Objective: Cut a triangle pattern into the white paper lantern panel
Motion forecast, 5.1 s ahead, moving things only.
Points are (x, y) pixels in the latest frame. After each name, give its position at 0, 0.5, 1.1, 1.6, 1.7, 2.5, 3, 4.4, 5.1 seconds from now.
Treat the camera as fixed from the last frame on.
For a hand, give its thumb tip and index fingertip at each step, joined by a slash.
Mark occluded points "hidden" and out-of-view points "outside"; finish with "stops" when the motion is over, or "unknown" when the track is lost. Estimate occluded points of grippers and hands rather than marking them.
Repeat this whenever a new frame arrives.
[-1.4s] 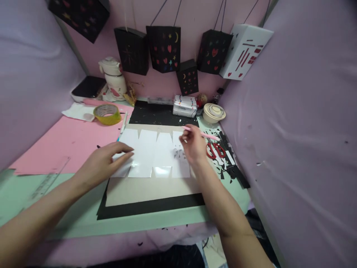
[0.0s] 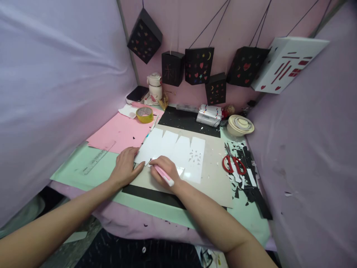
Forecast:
pink pen-style craft knife: (163, 174) (187, 167) (211, 160) (209, 164) (210, 165) (209, 164) (210, 163) stops
left hand: (142, 162)/(140, 149) (187, 200)/(191, 181) (203, 212)/(202, 179) stops

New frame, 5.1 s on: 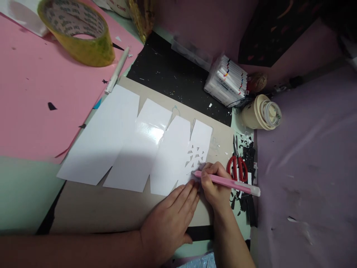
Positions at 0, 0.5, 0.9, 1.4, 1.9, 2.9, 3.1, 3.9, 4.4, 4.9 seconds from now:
pink pen-style craft knife: (226, 182) (223, 186) (222, 186) (223, 184) (225, 183) (222, 186) (222, 186) (227, 182) (236, 182) hidden
right hand: (202, 172)/(207, 179) (197, 177)/(203, 183) (196, 178)/(201, 183) (196, 177)/(202, 183) (199, 173)/(207, 180) (197, 177)/(202, 183) (197, 177)/(201, 183) (202, 172)/(209, 179) (214, 169)/(217, 168) unknown

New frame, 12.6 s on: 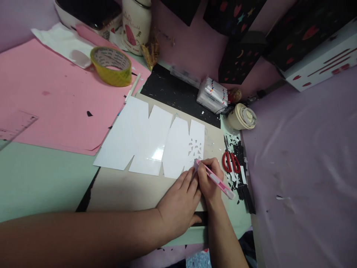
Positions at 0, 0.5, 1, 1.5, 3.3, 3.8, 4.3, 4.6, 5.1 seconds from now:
pink pen-style craft knife: (215, 179) (214, 179) (215, 178) (215, 178) (224, 178) (226, 163) (221, 173) (219, 172) (219, 171)
right hand: (201, 163)/(201, 168) (200, 164)/(201, 170) (200, 163)/(201, 168) (201, 162)/(201, 167) (208, 162)/(208, 163) (204, 160)/(205, 160) (198, 167)/(201, 166) stops

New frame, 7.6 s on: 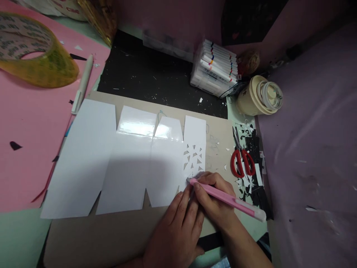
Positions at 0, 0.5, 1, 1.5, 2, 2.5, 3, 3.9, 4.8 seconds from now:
right hand: (195, 184)/(198, 188) (197, 181)/(204, 189) (198, 181)/(206, 189) (195, 184)/(200, 189) (196, 182)/(202, 189) (199, 181)/(205, 190) (197, 183)/(201, 189) (197, 181)/(203, 188) (198, 183)/(202, 186)

